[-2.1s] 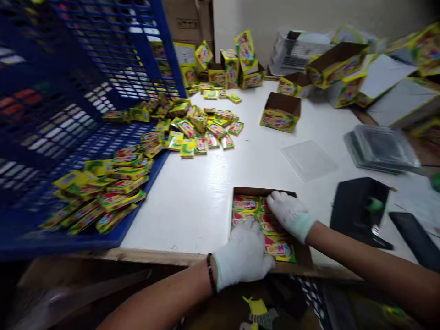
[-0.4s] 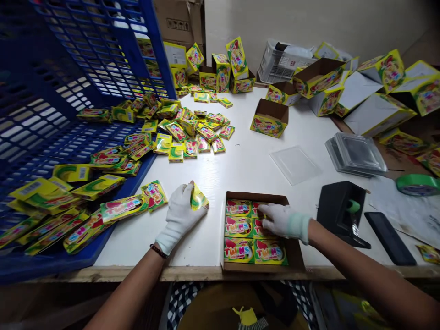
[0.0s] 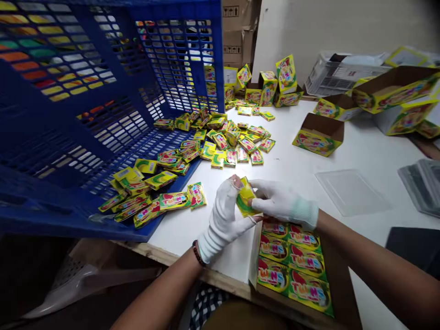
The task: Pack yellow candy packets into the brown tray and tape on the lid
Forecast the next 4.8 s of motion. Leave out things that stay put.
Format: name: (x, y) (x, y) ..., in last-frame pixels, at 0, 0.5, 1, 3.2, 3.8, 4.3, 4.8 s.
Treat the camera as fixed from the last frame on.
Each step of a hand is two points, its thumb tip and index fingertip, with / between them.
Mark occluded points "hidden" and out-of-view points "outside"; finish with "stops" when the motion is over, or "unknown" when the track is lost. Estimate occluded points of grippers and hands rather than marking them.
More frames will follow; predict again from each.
stack of yellow candy packets: (246, 197) (251, 201) (252, 192) (276, 194) (284, 183) (282, 187) (296, 264)
yellow candy packet: (197, 195) (208, 189) (252, 187) hidden hidden hidden hidden
left hand: (255, 216)/(234, 180) (206, 199)/(203, 183) (217, 209)/(216, 185) (278, 203)/(277, 184) (288, 192)/(279, 169) (276, 176)/(269, 167) (257, 203)/(271, 201)
right hand: (252, 199)/(247, 189) (229, 191)/(235, 184) (249, 181)/(248, 177) (281, 194)/(268, 184) (288, 200)/(290, 171) (279, 199)/(283, 177) (304, 268)/(291, 263)

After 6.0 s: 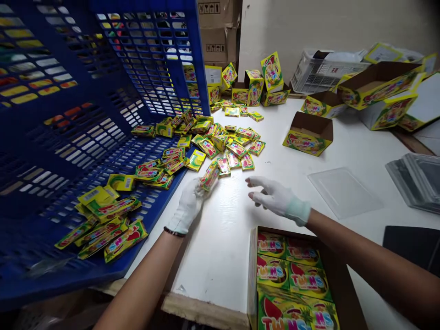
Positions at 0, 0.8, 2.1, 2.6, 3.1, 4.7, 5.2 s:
brown cardboard tray: (299, 286) (299, 286) (299, 286) (299, 286) (299, 286) (305, 290) (305, 294)
stack of yellow candy packets: (208, 178) (258, 199) (257, 199) (259, 200) (265, 195) (305, 274) (281, 267)
yellow candy packet: hidden (241, 166) (257, 197) (259, 197) hidden hidden hidden
small bunch of yellow candy packets: hidden hidden (214, 148) (245, 160) (265, 190) hidden hidden
left hand: (201, 179)/(208, 177) (244, 176)/(230, 159) (206, 153)/(212, 145) (250, 161)/(247, 165) (259, 192)/(257, 198) (248, 229)/(260, 219) (253, 251)/(252, 227)
right hand: (250, 193)/(246, 182) (250, 173)/(252, 170) (268, 189)/(268, 185) (251, 176)/(250, 156) (267, 195)/(263, 189) (297, 274)/(284, 269) (265, 263)/(265, 264)

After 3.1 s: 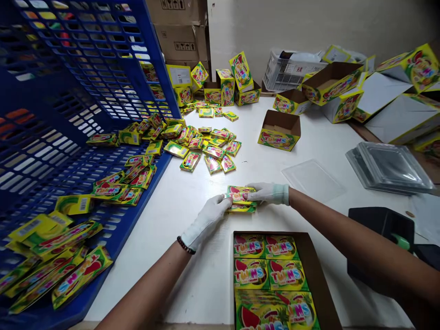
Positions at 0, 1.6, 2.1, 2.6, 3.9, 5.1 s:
brown cardboard tray: (278, 284) (284, 293) (284, 296) (277, 279) stops
stack of yellow candy packets: (241, 200) (270, 284) (251, 283) (255, 277) stops
stack of yellow candy packets: hidden hidden hidden (219, 162) (222, 208) (228, 209)
yellow candy packet: hidden hidden hidden hidden (189, 162) (202, 156)
left hand: (234, 198)/(233, 204) (222, 241)/(238, 226) (229, 264)/(229, 236) (227, 151)/(217, 145) (215, 210)/(212, 194) (212, 173)/(198, 157)
right hand: (242, 199)/(241, 193) (270, 283)/(260, 277) (243, 273)/(244, 274) (242, 275)/(240, 271) (234, 202)/(232, 192) (224, 178)/(227, 171)

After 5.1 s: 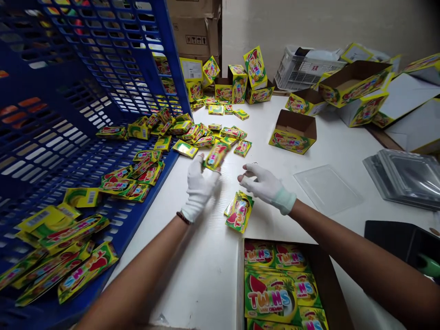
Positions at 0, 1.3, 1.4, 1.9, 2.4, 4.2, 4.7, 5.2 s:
brown cardboard tray: (289, 291) (289, 291) (289, 291) (289, 291) (289, 291) (297, 309) (289, 308) (289, 308)
stack of yellow candy packets: (239, 213) (253, 203) (251, 201) (252, 196) (260, 191) (264, 260) stops
small bunch of yellow candy packets: hidden hidden hidden hidden hidden hidden (122, 204) (168, 180)
left hand: (224, 173)/(210, 156) (251, 209)/(246, 180) (250, 211)/(246, 179) (250, 195)/(236, 177) (244, 201)/(240, 195) (247, 273)/(237, 236) (220, 227)/(214, 207) (169, 179)/(168, 168)
right hand: (237, 180)/(239, 172) (257, 216)/(244, 190) (254, 210)/(246, 187) (255, 215)/(253, 181) (262, 198)/(258, 177) (300, 285)/(292, 265) (285, 288)/(277, 270) unknown

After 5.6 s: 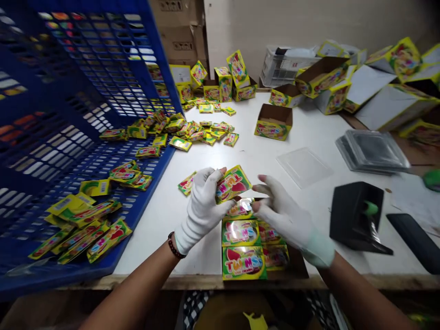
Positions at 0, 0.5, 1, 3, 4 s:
small bunch of yellow candy packets: (232, 184) (294, 250) (279, 260) stops
yellow candy packet: (187, 184) (187, 184) (196, 177) (273, 236) (275, 237)
yellow candy packet: hidden hidden hidden (239, 188) (269, 216)
left hand: (232, 195)/(223, 172) (247, 246)/(255, 230) (199, 185)/(190, 175) (237, 185)/(229, 177) (256, 232)/(253, 214)
right hand: (253, 206)/(255, 185) (293, 245)/(294, 243) (271, 261)/(271, 251) (279, 226)/(272, 220) (274, 213)/(271, 215)

